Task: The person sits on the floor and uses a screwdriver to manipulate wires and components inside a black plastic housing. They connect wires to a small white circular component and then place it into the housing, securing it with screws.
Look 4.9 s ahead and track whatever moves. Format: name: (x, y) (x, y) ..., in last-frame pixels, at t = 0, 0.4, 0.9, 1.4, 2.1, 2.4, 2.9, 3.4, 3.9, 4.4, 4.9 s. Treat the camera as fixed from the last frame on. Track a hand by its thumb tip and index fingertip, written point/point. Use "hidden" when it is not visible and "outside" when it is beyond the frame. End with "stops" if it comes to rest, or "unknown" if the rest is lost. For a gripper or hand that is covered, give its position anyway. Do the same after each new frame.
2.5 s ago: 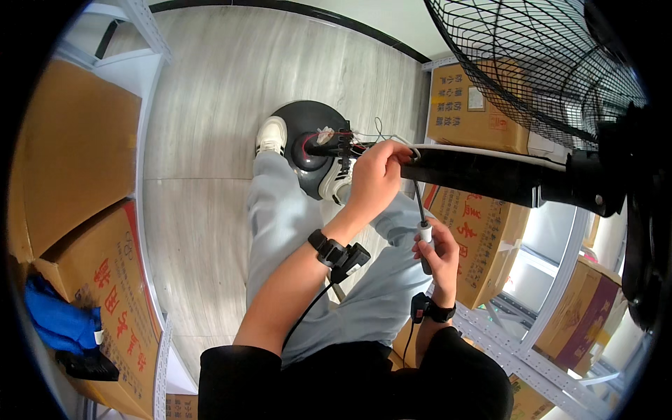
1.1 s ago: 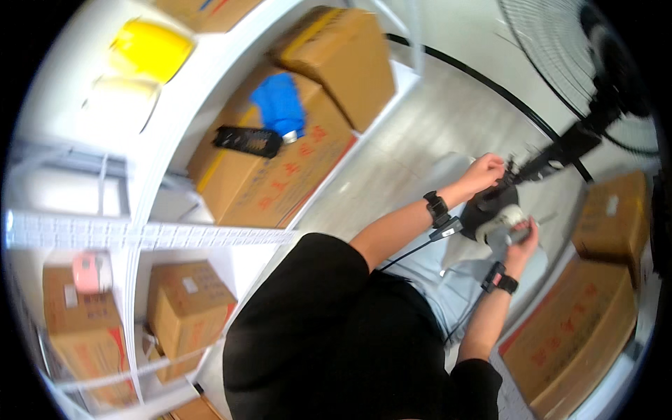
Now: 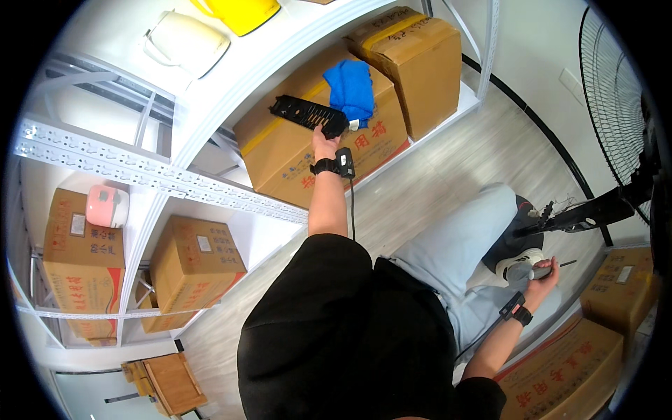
gray and white screwdriver: (546, 271) (547, 271) (546, 271) (551, 268) (546, 257) (548, 264) (547, 269) (536, 229) (526, 211) (534, 203) (542, 194)
black plastic housing: (309, 114) (309, 114) (360, 91) (505, 130) (534, 190) (533, 198) (522, 193) (509, 182) (508, 176) (513, 175) (514, 179)
left hand: (316, 123)/(322, 123) (320, 128)/(321, 125) (375, 111)/(376, 110) (507, 161)/(509, 158) (525, 223)/(526, 222) (529, 181)/(535, 194) (513, 156)/(532, 179) (498, 151)/(517, 168) (496, 151)/(516, 166) (503, 150)/(520, 165) (503, 154)/(524, 171)
right hand: (555, 259)/(552, 263) (555, 260)/(552, 264) (553, 260)/(549, 266) (552, 256)/(549, 255) (540, 246)/(544, 239) (540, 252)/(543, 246) (543, 258)/(540, 257) (532, 232)/(535, 233) (529, 214)/(531, 214) (528, 223)/(530, 225) (528, 223)/(528, 225)

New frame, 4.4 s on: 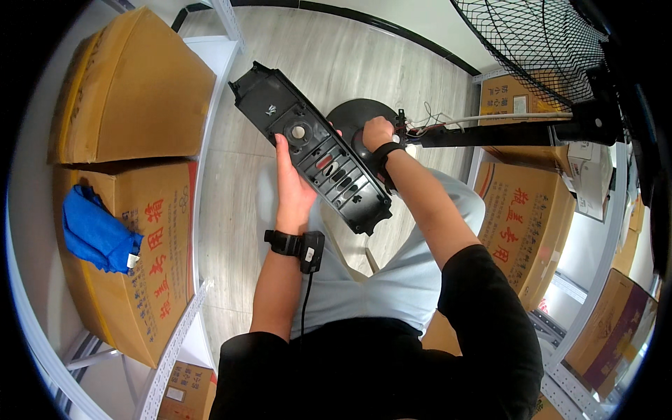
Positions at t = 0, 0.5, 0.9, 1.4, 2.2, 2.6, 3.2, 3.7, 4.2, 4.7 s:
gray and white screwdriver: (361, 120) (366, 108) (371, 97) (403, 134) (371, 133) stops
black plastic housing: (312, 148) (317, 150) (309, 147) (323, 152) (341, 160) stops
white round wired component: hidden hidden (354, 107) (361, 127) (342, 148) (338, 143) stops
left hand: (275, 133)/(313, 120) (279, 136)/(324, 124) (266, 143)/(306, 121) (278, 141)/(324, 124) (303, 139)/(343, 129) (327, 144)/(335, 131) (334, 146)/(336, 132) (322, 143)/(340, 133) (329, 146)/(337, 131) (337, 148)/(334, 131)
right hand: (368, 133)/(371, 132) (369, 136)/(370, 136) (360, 111)/(367, 109) (374, 146)/(382, 129) (356, 149)/(352, 126) (354, 147)/(359, 123) (354, 148)/(362, 126) stops

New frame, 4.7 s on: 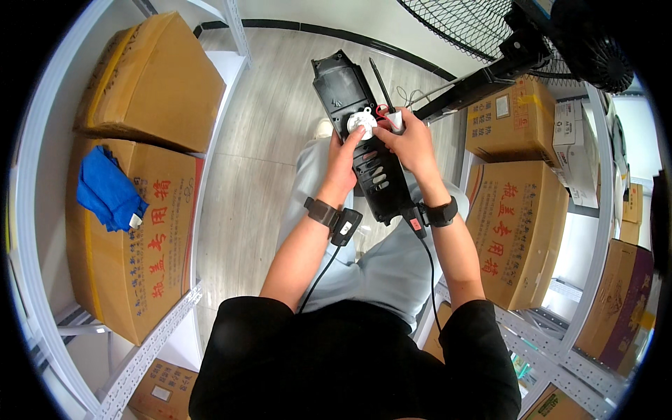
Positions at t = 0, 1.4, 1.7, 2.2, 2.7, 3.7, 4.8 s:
gray and white screwdriver: (394, 117) (408, 123) (401, 136) (392, 144) (391, 143) (411, 137) (408, 135)
black plastic housing: (362, 139) (358, 138) (352, 134) (350, 131) (352, 135) (360, 143) (359, 143)
left hand: (361, 128)/(356, 117) (358, 126)/(348, 117) (354, 124)/(342, 115) (350, 122)/(338, 114) (351, 121)/(340, 115) (352, 120)/(335, 107) (355, 121)/(332, 106)
right hand: (377, 129)/(384, 116) (394, 122)/(396, 115) (389, 138)/(390, 129) (379, 147)/(382, 151) (379, 146)/(380, 145) (408, 149)/(415, 130) (407, 154)/(416, 128)

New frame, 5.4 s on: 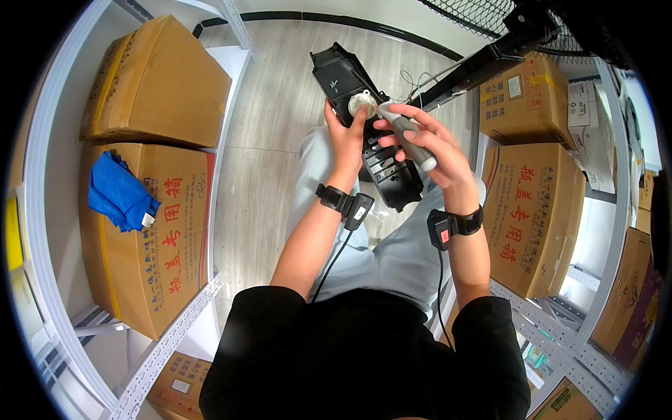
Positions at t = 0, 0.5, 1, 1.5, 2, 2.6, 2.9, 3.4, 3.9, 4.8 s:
gray and white screwdriver: (399, 127) (390, 118) (386, 113) (415, 120) (424, 137) (427, 136) (433, 134) (434, 134) (443, 126) (455, 126)
white round wired component: (362, 105) (360, 105) (361, 105) (366, 107) (366, 107) (368, 108) (367, 106) (367, 107) (370, 104) (381, 110)
left hand: (364, 106)/(339, 91) (365, 107)/(338, 92) (367, 111)/(338, 92) (369, 106)/(336, 83) (366, 110)/(362, 103) (369, 111)/(366, 105) (367, 110)/(365, 103) (368, 112)/(367, 103) (368, 110)/(366, 102) (384, 116)/(382, 109)
right hand: (406, 132)/(389, 107) (415, 140)/(383, 102) (415, 118)/(382, 99) (461, 132)/(409, 103) (476, 150)/(420, 120) (484, 146)/(424, 119) (491, 144)/(430, 119) (490, 138)/(430, 118) (490, 121)/(433, 112) (506, 127)/(443, 111)

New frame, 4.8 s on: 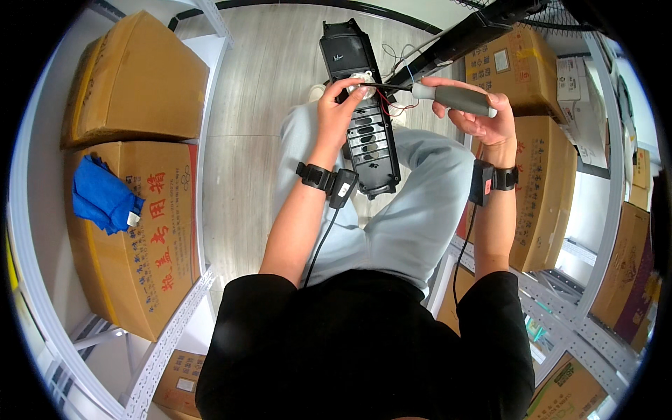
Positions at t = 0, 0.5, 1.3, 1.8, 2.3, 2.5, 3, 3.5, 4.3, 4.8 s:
gray and white screwdriver: (439, 96) (440, 93) (436, 92) (431, 87) (427, 88) (435, 79) (429, 77) (433, 80) (425, 79) (422, 78)
black plastic housing: (360, 109) (359, 108) (358, 108) (357, 107) (356, 106) (356, 105) (354, 100) stops
left hand: (365, 91)/(363, 84) (362, 90)/(360, 82) (362, 91)/(360, 83) (361, 90)/(359, 83) (362, 90)/(355, 76) (360, 87)/(349, 71) (356, 88)/(348, 77) stops
right hand: (493, 95)/(426, 81) (499, 87)/(426, 78) (493, 84)/(426, 78) (466, 73)/(446, 66) (445, 88)/(456, 77) (449, 81)/(461, 70) (441, 80)/(456, 68) (445, 86)/(461, 72) (434, 81)/(451, 69) (432, 81)/(448, 67)

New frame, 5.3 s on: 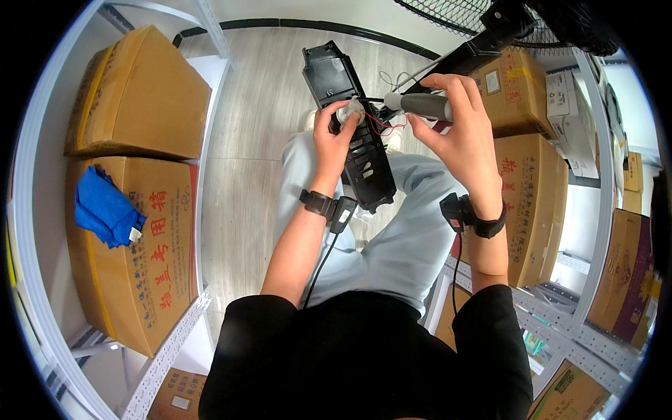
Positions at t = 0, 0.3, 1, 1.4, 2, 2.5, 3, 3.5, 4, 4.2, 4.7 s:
gray and white screwdriver: (410, 103) (408, 98) (403, 91) (403, 91) (398, 84) (394, 82) (392, 82) (387, 84) (390, 84) (396, 79) (376, 82)
left hand: (355, 117)/(347, 105) (356, 116)/(347, 103) (357, 116)/(348, 103) (358, 115)/(348, 101) (358, 114)/(341, 94) (359, 114)/(326, 88) stops
right hand: (410, 107)/(430, 85) (416, 98)/(431, 74) (412, 84)/(418, 54) (410, 89)/(414, 56) (411, 79)/(415, 56) (405, 77)/(411, 51) (398, 79)/(410, 56) (393, 85)/(404, 58) (401, 82)/(401, 55) (407, 75)/(411, 51) (384, 80)/(393, 65)

